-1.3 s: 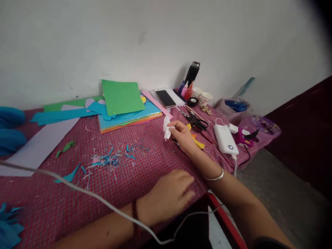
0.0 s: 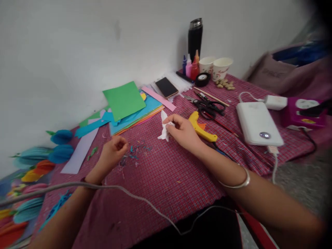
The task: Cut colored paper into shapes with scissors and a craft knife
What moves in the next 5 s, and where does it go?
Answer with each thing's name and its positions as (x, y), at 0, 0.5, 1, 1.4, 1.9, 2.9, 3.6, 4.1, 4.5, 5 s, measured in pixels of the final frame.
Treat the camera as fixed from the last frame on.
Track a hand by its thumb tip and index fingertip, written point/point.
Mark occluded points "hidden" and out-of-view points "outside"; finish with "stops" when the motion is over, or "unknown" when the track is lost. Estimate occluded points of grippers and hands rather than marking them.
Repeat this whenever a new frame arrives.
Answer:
crumpled white tissue: (164, 127) (163, 130) (162, 143) (162, 144) (162, 145) (138, 150) (126, 144) (127, 148) (133, 161) (132, 163)
pile of paper shreds: (130, 156) (130, 156) (130, 156) (130, 156) (130, 156) (122, 160) (117, 163) (114, 164) stops
left hand: (129, 145)/(128, 147) (121, 152)/(123, 152) (151, 150)/(152, 151) (145, 152)/(148, 154) (105, 157)/(109, 159) (184, 222)/(186, 181) (188, 217)/(188, 179) (183, 218)/(185, 180) (185, 217)/(184, 179) (184, 218)/(182, 178)
right hand: (167, 126)/(164, 125) (165, 130)/(162, 129) (165, 141)/(160, 142) (165, 141)/(160, 142) (164, 144)/(158, 141) (143, 150)/(141, 154) (131, 148)/(124, 143) (132, 152)/(123, 147) (135, 162)/(136, 163) (132, 161)/(130, 164)

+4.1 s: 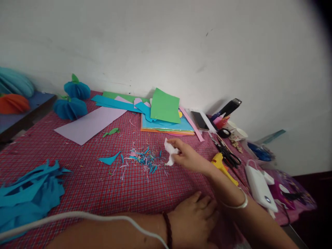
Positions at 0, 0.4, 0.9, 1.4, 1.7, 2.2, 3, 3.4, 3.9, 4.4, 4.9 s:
crumpled white tissue: (170, 151) (160, 166) (160, 168) (165, 170) (166, 165) (170, 144) (164, 145) (160, 146) (164, 151) (179, 143) (180, 159)
left hand: outside/(222, 212) outside/(223, 210) outside/(224, 209) (224, 247)/(221, 212) (222, 245)/(221, 213) (223, 244)/(222, 214) outside/(241, 216) outside/(239, 221) (161, 162)/(161, 153) (138, 158)/(141, 157) (108, 134)/(108, 134)
right hand: (173, 158)/(166, 148) (162, 167)/(162, 170) (161, 165)/(157, 168) (167, 167)/(165, 172) (168, 162)/(165, 166) (173, 147)/(168, 146) (156, 153)/(151, 149) (162, 150)/(157, 142) (166, 152)/(162, 147) (180, 143)/(178, 140) (182, 156)/(178, 154)

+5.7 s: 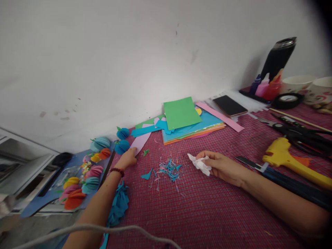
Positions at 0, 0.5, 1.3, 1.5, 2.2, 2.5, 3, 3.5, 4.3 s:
lavender paper sheet: (139, 144) (137, 141) (135, 135) (132, 136) (132, 145) (132, 142) (131, 144) (129, 141) (123, 150)
left hand: (133, 159)/(137, 150) (126, 138)/(129, 137) (132, 146)/(133, 144) (132, 153)/(135, 154) (137, 156)/(140, 157) (136, 153)/(141, 153) (137, 160)/(141, 157) (139, 152)/(142, 151) (129, 152)/(129, 155)

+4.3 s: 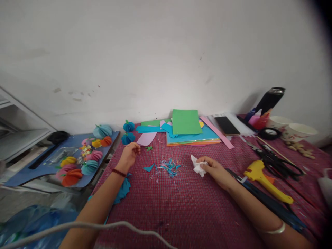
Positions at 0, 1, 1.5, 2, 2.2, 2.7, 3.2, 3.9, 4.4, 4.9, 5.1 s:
left hand: (140, 144)/(139, 147) (188, 151)/(185, 159) (189, 150)/(188, 157) (190, 148)/(186, 155) (190, 149)/(186, 156) (190, 152)/(187, 160) (189, 151)/(184, 159) (191, 153)/(184, 159) (191, 151)/(184, 158) (189, 147)/(187, 148) (183, 149)/(185, 152)
right hand: (200, 165)/(198, 164) (189, 154)/(198, 161) (191, 154)/(198, 160) (191, 151)/(197, 159) (190, 153)/(198, 160) (191, 155)/(200, 161) (189, 155)/(197, 161) (190, 156)/(197, 164) (192, 155)/(201, 162) (189, 156)/(188, 160) (187, 156)/(189, 158)

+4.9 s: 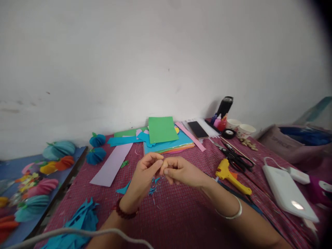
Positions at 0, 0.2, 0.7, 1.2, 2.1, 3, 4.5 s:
left hand: (163, 160)/(162, 161) (157, 165)/(159, 168) (155, 162)/(151, 176) (165, 163)/(170, 175) (162, 159)/(160, 175) (162, 161)/(157, 172) (150, 157)/(157, 154)
right hand: (163, 172)/(163, 176) (162, 171)/(164, 173) (164, 163)/(173, 177) (166, 162)/(172, 172) (163, 162)/(167, 170) (160, 166)/(165, 174) (161, 158)/(159, 159)

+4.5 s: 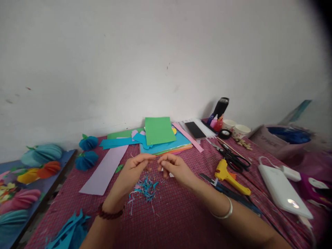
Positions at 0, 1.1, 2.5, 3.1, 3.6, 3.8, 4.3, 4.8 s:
left hand: (148, 162)/(156, 158) (161, 175)/(169, 155) (175, 186)/(170, 153) (169, 183)/(163, 149) (181, 186)/(174, 159) (181, 185)/(175, 160) (172, 179)/(171, 159) (154, 167)/(161, 161)
right hand: (160, 162)/(158, 164) (165, 162)/(168, 163) (163, 160)/(168, 169) (165, 157)/(167, 166) (162, 165)/(163, 171) (164, 165)/(165, 169) (162, 164)/(168, 172) (158, 170)/(162, 177)

